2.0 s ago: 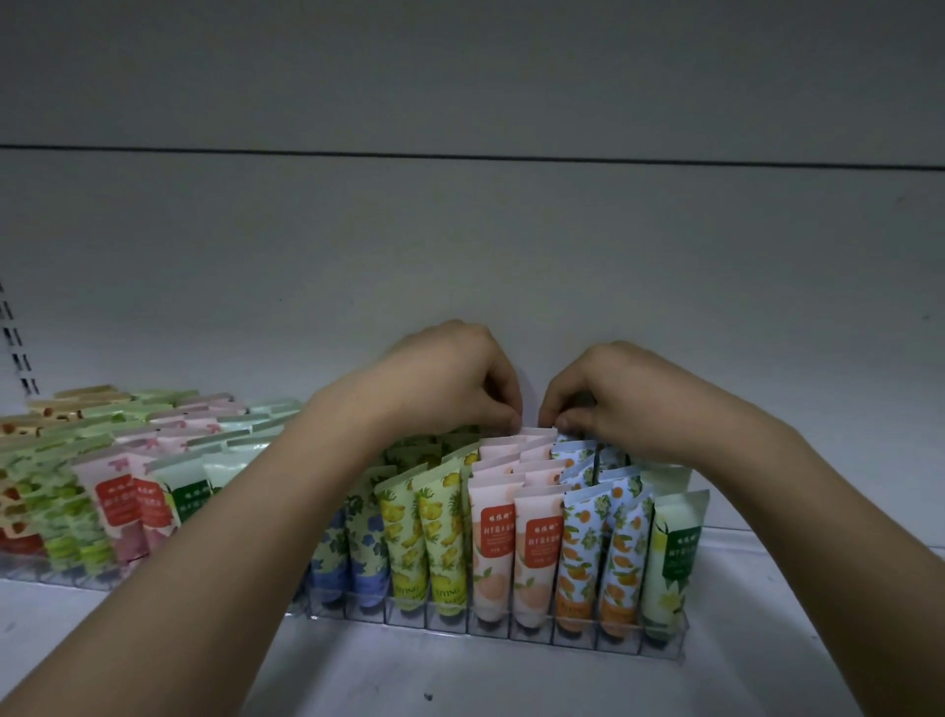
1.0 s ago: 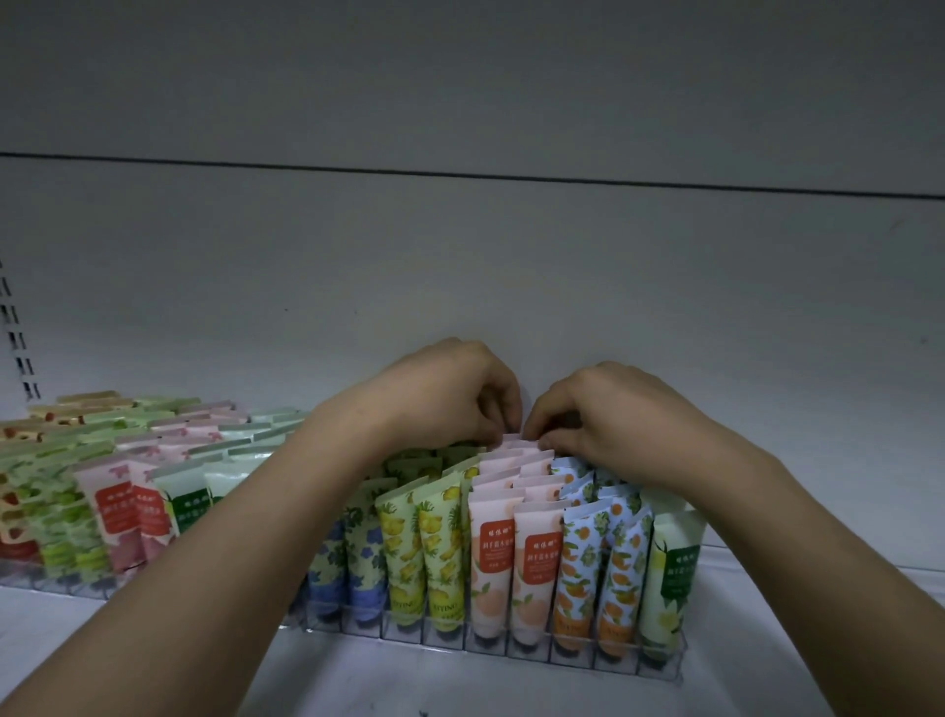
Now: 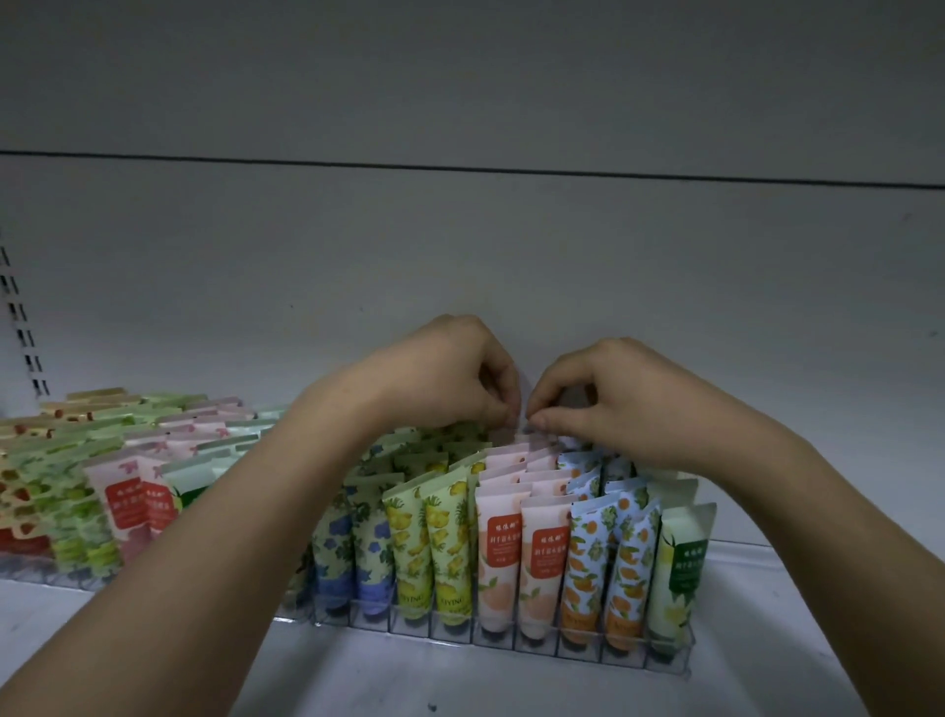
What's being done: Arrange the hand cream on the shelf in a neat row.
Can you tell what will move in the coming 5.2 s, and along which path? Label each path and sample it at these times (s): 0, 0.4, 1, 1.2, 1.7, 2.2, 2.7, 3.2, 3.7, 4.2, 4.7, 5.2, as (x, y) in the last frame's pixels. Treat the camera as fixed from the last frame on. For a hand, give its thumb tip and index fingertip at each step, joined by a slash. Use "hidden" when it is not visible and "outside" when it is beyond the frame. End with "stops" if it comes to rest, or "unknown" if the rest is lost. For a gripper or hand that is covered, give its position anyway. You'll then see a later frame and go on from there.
left hand: (510, 417)/(521, 412) (517, 438)/(519, 437) (408, 439)/(411, 449) (390, 464)/(405, 461) (405, 488)/(421, 469) (410, 482)/(428, 463) (409, 480)/(429, 462) (433, 403)/(437, 406) (440, 460)/(443, 457) (439, 443)/(450, 439) (432, 423)/(439, 422) (437, 414)/(448, 408)
right hand: (529, 419)/(526, 422) (523, 449)/(531, 448) (481, 412)/(474, 419) (414, 454)/(406, 453) (435, 475)/(432, 465) (434, 485)/(449, 486) (434, 486)/(446, 485) (467, 383)/(468, 387) (454, 455)/(454, 452) (448, 459)/(451, 464) (457, 426)/(455, 432) (454, 408)/(448, 412)

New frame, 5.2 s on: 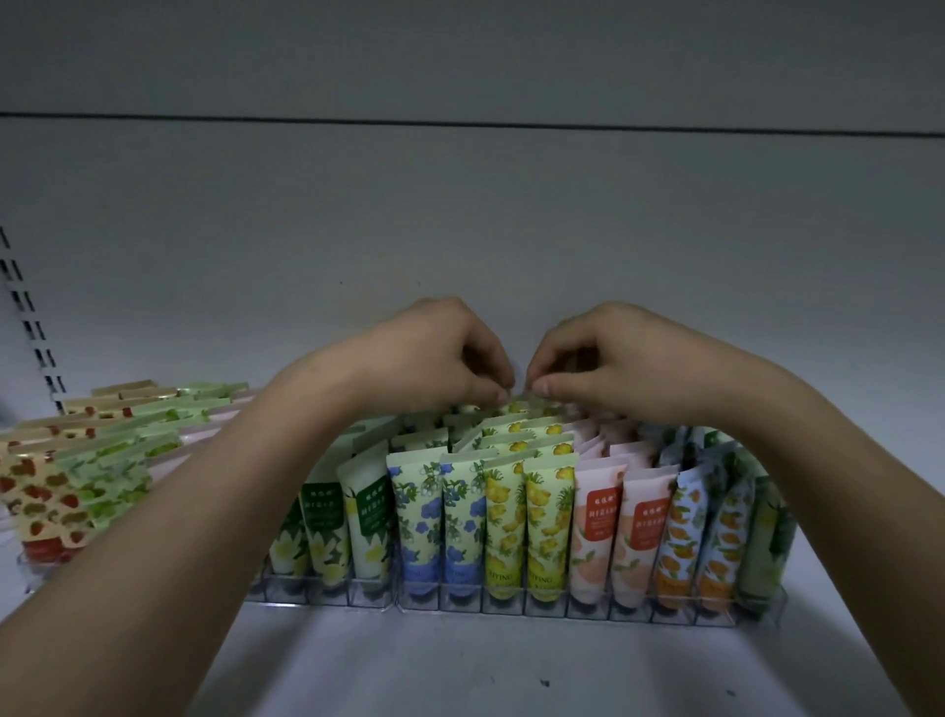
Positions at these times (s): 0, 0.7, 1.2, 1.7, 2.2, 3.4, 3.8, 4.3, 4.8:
left hand: (508, 392)/(517, 385) (505, 390)/(514, 389) (479, 344)/(482, 355) (426, 428)/(428, 425) (426, 462)/(443, 449) (423, 416)/(431, 413) (425, 429)/(431, 428) (428, 429)/(436, 423) (430, 329)/(435, 331)
right hand: (530, 384)/(523, 388) (533, 398)/(517, 400) (478, 380)/(469, 381) (452, 448)/(455, 453) (440, 457)/(439, 472) (453, 401)/(448, 403) (450, 440)/(448, 437) (440, 437)/(450, 439) (456, 384)/(452, 381)

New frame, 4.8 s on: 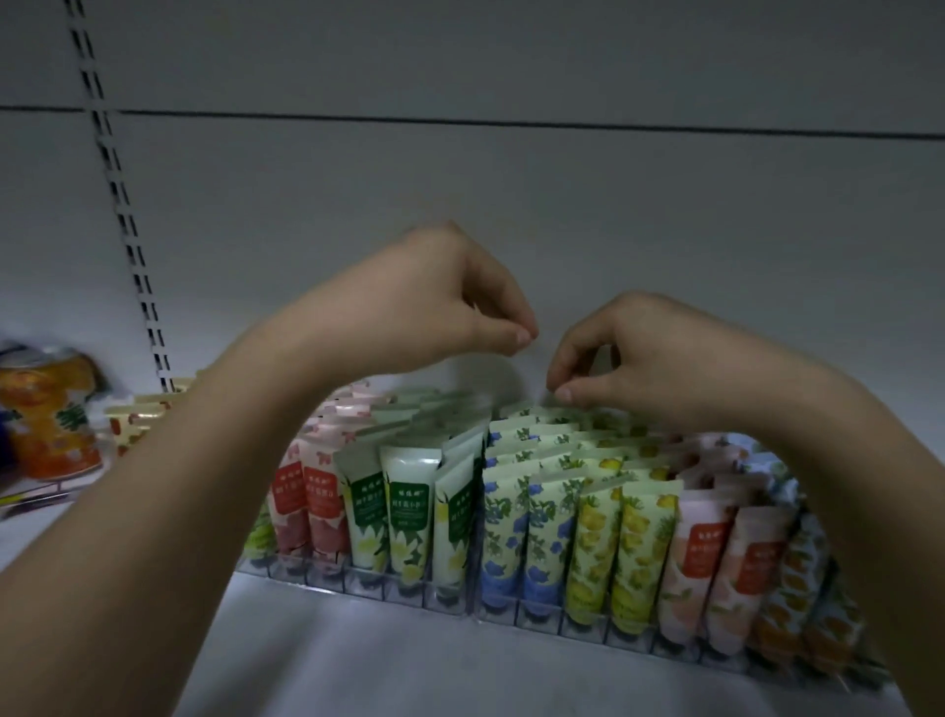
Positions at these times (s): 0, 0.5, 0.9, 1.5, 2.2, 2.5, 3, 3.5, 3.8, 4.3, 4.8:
left hand: (532, 335)/(538, 337) (540, 422)/(541, 414) (524, 430)/(535, 421) (522, 388)/(533, 380) (520, 402)/(534, 401) (522, 371)/(536, 366) (386, 422)/(405, 420) (399, 461)/(408, 456) (405, 455)/(410, 453) (371, 420)/(395, 410) (374, 446)/(389, 442)
right hand: (548, 394)/(544, 390) (542, 418)/(543, 422) (543, 424)/(541, 425) (560, 379)/(545, 378) (551, 402)/(538, 399) (531, 390)/(527, 387) (425, 415)/(414, 413) (428, 476)/(428, 461) (422, 474)/(430, 458) (409, 360)/(400, 371) (401, 426)/(405, 434)

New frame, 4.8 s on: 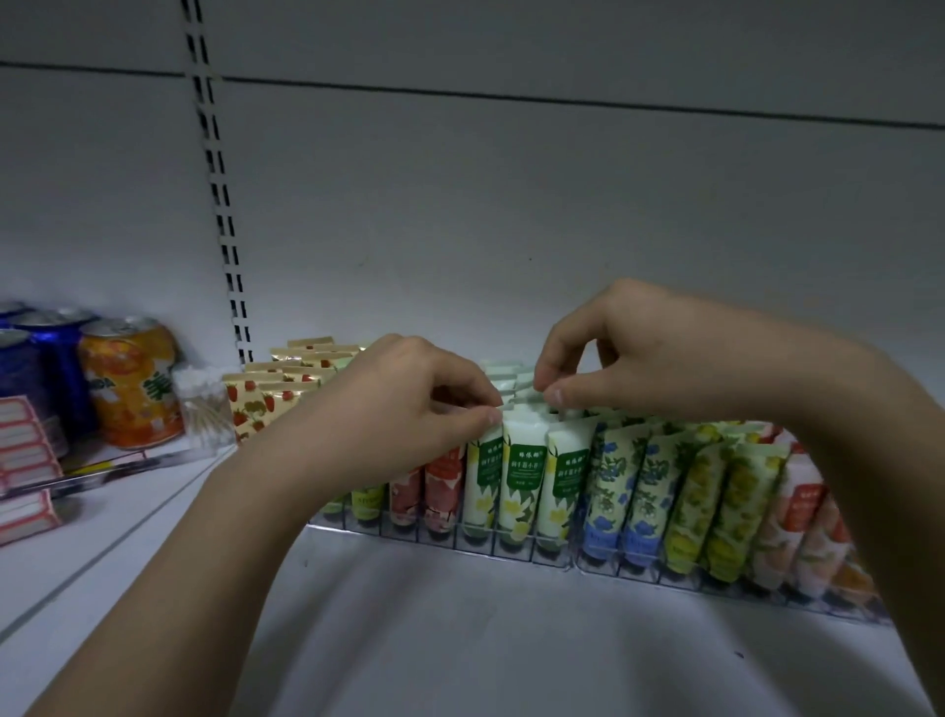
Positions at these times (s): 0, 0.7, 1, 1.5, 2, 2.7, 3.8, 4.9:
left hand: (507, 411)/(512, 408) (512, 344)/(521, 347) (521, 348)/(527, 352) (519, 389)/(526, 393) (501, 359)/(509, 359) (518, 375)/(522, 372) (517, 347)/(526, 347) (513, 323)/(519, 326)
right hand: (534, 392)/(538, 399) (557, 377)/(549, 380) (560, 381)/(553, 386) (546, 402)/(545, 401) (527, 362)/(523, 361) (517, 375)/(519, 374) (559, 361)/(554, 363) (552, 325)/(544, 330)

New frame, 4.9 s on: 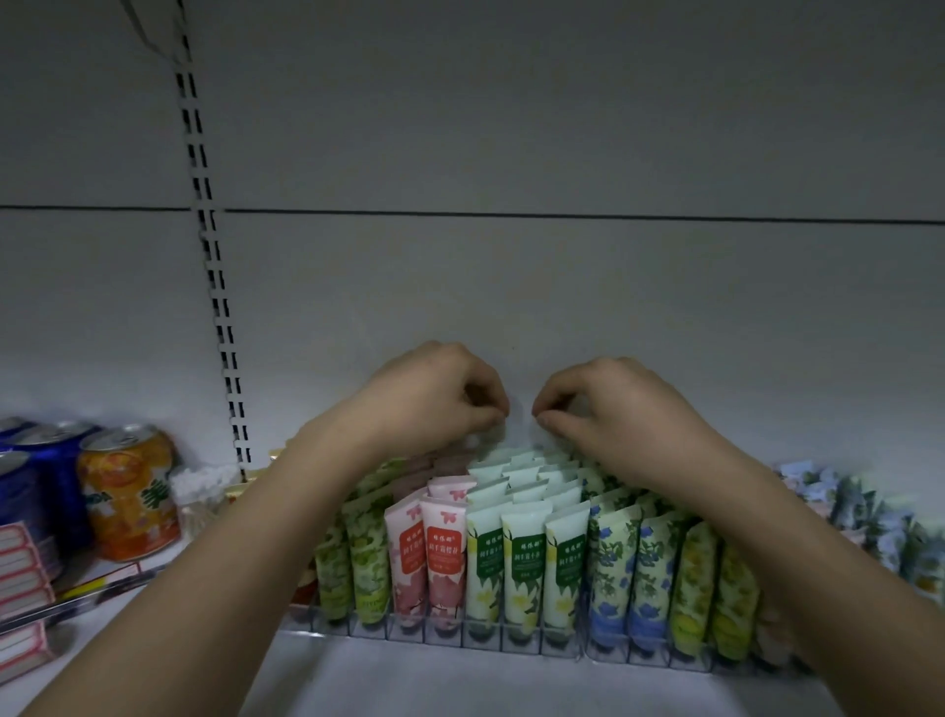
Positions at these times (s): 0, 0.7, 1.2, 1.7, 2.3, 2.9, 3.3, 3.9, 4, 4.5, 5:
left hand: (503, 410)/(509, 412) (410, 497)/(409, 492) (406, 504)/(412, 497) (406, 446)/(416, 443) (421, 466)/(427, 463) (401, 439)/(412, 431) (411, 447)/(420, 444) (426, 406)/(436, 400) (434, 411)/(441, 408) (430, 443)/(437, 437) (427, 439)/(442, 437)
right hand: (539, 410)/(533, 415) (433, 480)/(435, 483) (414, 509)/(408, 513) (434, 449)/(434, 459) (441, 472)/(431, 475) (454, 436)/(446, 444) (439, 455)/(444, 460) (448, 399)/(441, 399) (446, 423)/(439, 422) (470, 448)/(449, 449) (463, 443)/(447, 444)

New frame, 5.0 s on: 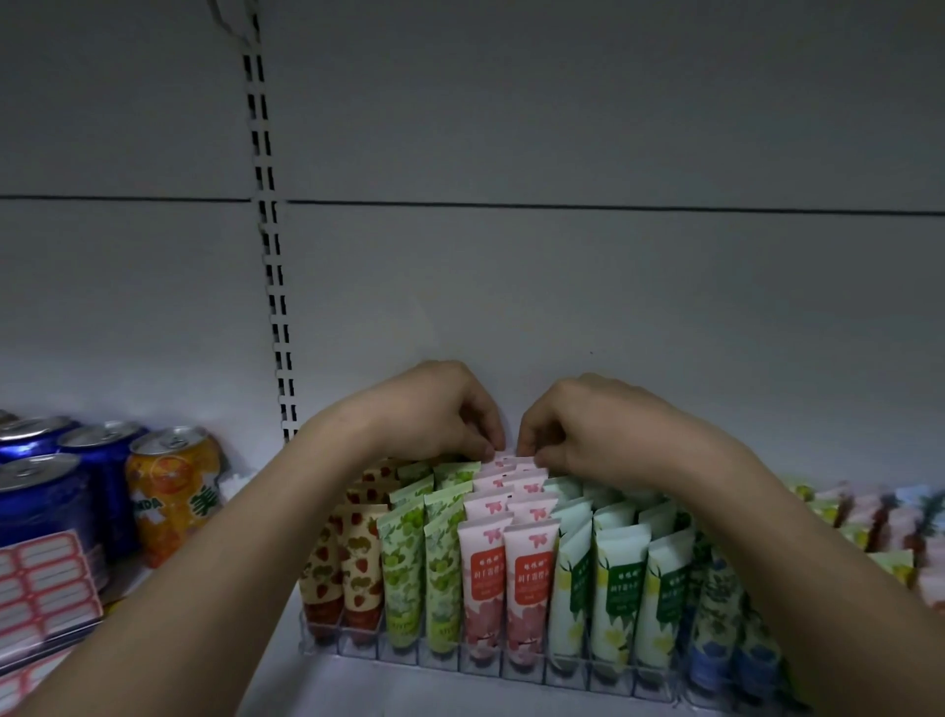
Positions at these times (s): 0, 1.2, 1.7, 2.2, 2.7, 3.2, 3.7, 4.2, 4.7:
left hand: (494, 449)/(509, 447) (388, 406)/(401, 408) (393, 513)/(400, 501) (405, 509)/(415, 501) (414, 392)/(419, 399) (432, 478)/(428, 480) (434, 452)/(438, 457) (422, 444)/(425, 452) (429, 442)/(436, 446)
right hand: (534, 454)/(515, 455) (426, 439)/(422, 452) (420, 512)/(415, 506) (421, 513)/(423, 519) (449, 420)/(451, 431) (437, 484)/(435, 489) (439, 457)/(444, 464) (449, 453)/(447, 458) (441, 456)/(433, 462)

